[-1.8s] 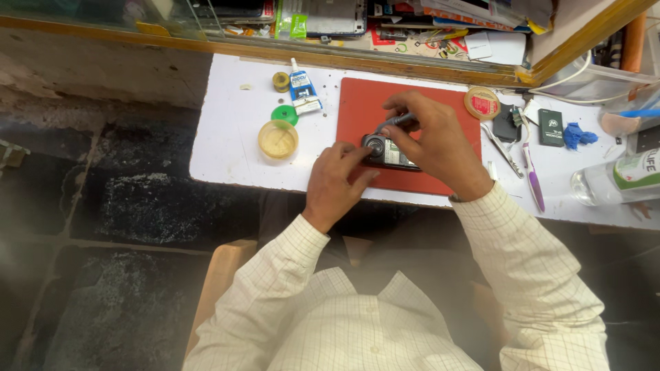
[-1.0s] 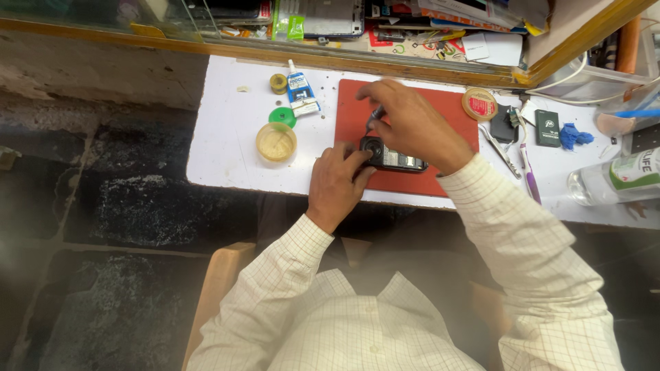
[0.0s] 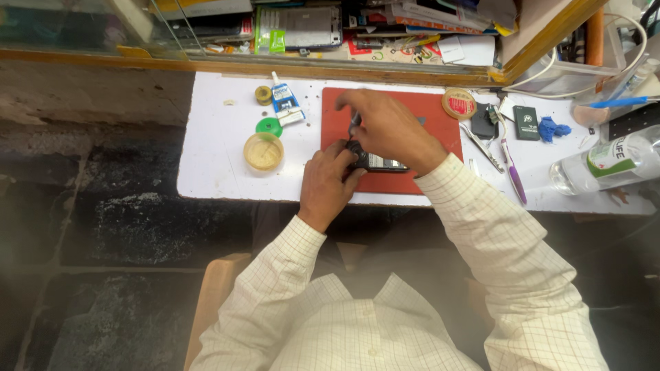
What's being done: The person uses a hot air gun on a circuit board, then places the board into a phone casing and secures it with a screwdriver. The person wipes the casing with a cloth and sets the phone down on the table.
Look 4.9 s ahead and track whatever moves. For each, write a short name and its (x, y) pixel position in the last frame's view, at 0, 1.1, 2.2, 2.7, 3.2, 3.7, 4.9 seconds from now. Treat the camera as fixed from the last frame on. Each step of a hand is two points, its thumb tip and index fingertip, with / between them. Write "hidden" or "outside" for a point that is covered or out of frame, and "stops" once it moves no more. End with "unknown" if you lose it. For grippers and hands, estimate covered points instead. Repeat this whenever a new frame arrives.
black keypad phone: (376, 158) (382, 159) (396, 158) (390, 160) stops
grey precision screwdriver: (355, 122) (311, 136) (299, 135) stops
black phone battery: (526, 123) (526, 123) (531, 113) (452, 150) (385, 141) (385, 159) (400, 160)
left hand: (362, 173)/(351, 159) (359, 168)/(348, 150) (365, 176)/(358, 140) stops
right hand: (348, 134)/(342, 108) (323, 132)/(325, 125) (538, 132)/(543, 119) (460, 152)/(465, 140) (398, 143)/(388, 119) (372, 144)/(358, 145) (445, 158)/(446, 145)

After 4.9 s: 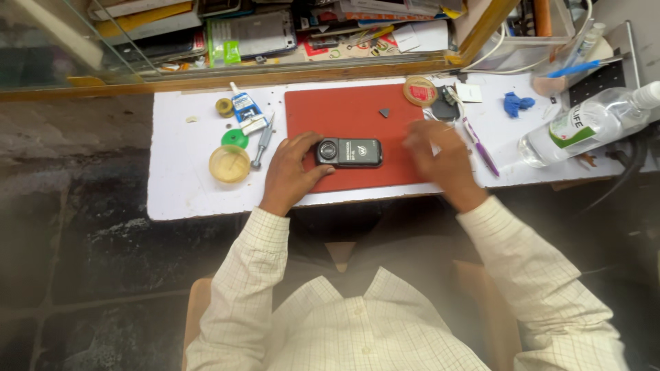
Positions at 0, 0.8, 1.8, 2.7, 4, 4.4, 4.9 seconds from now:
black phone back cover: (444, 104) (465, 79) (375, 107) (394, 101) (382, 108) (374, 112) (353, 122)
clear plastic spray bottle: (585, 126) (585, 126) (600, 111) (440, 201) (608, 122) (606, 116) (606, 116)
small blue cloth: (517, 103) (517, 103) (517, 103) (517, 103) (517, 103) (517, 103) (499, 80)
round amber lid with red label: (420, 91) (423, 64) (413, 58) stops
left hand: (332, 171)/(321, 136) (365, 150)/(353, 124) (346, 84)/(393, 82) (365, 80)/(407, 76) (368, 95)/(374, 93) (362, 94)/(363, 103) (325, 90)/(357, 96)
right hand: (413, 141)/(412, 128) (478, 98)/(480, 97) (636, 94)/outside (447, 159)/(464, 130) (640, 100)/outside (544, 105)/(543, 87) (489, 96)/(488, 88)

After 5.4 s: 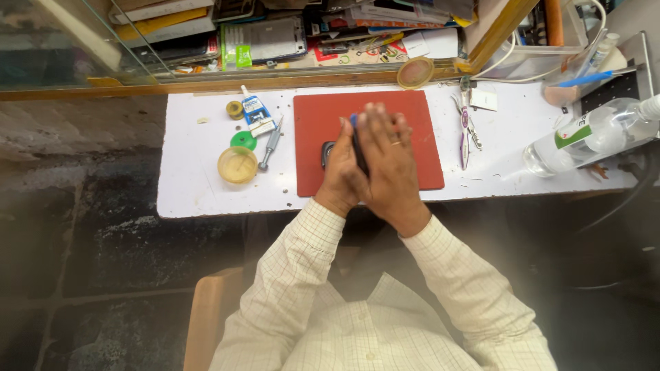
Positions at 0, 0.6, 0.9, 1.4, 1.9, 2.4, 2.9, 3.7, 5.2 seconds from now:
black keypad phone: (332, 156) (332, 156) (332, 156) (332, 156) (332, 156) (332, 156) (332, 156) (332, 156) (357, 158)
black phone back cover: (360, 149) (355, 141) (366, 156) (384, 137) (363, 146) (359, 163) (356, 157) (367, 172) (366, 157)
small blue cloth: (356, 121) (360, 160) (382, 134) (365, 146) (360, 159) (360, 136) (361, 167) hidden hidden
left hand: (339, 120)/(382, 108) (340, 117)/(360, 106) (361, 127)/(354, 125) (353, 122)/(388, 123) (334, 127)/(367, 107) (336, 134)/(369, 121) (324, 133)/(359, 124) (355, 150)/(364, 140) (339, 168)/(334, 148)
right hand: (341, 173)/(362, 123) (362, 176)/(363, 164) (386, 153)/(387, 140) (373, 156)/(373, 142) (370, 160)/(363, 149) (367, 159)/(362, 149) (375, 171)/(365, 164) (382, 187)/(372, 165) (370, 176)/(363, 152)

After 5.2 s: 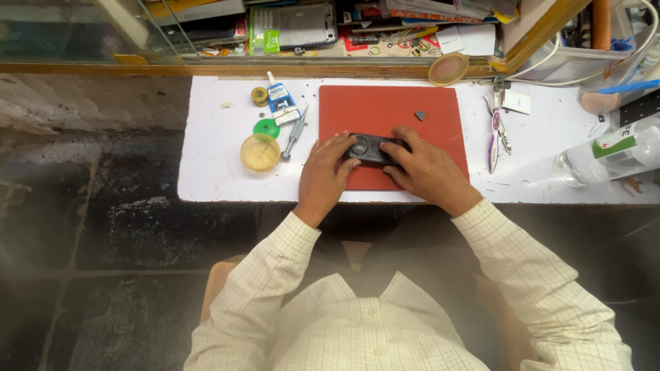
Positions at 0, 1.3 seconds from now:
black keypad phone: (377, 150) (477, 125)
left hand: (357, 160)/(352, 138) (304, 177)/(289, 161)
right hand: (388, 170)/(383, 145) (479, 126)/(491, 117)

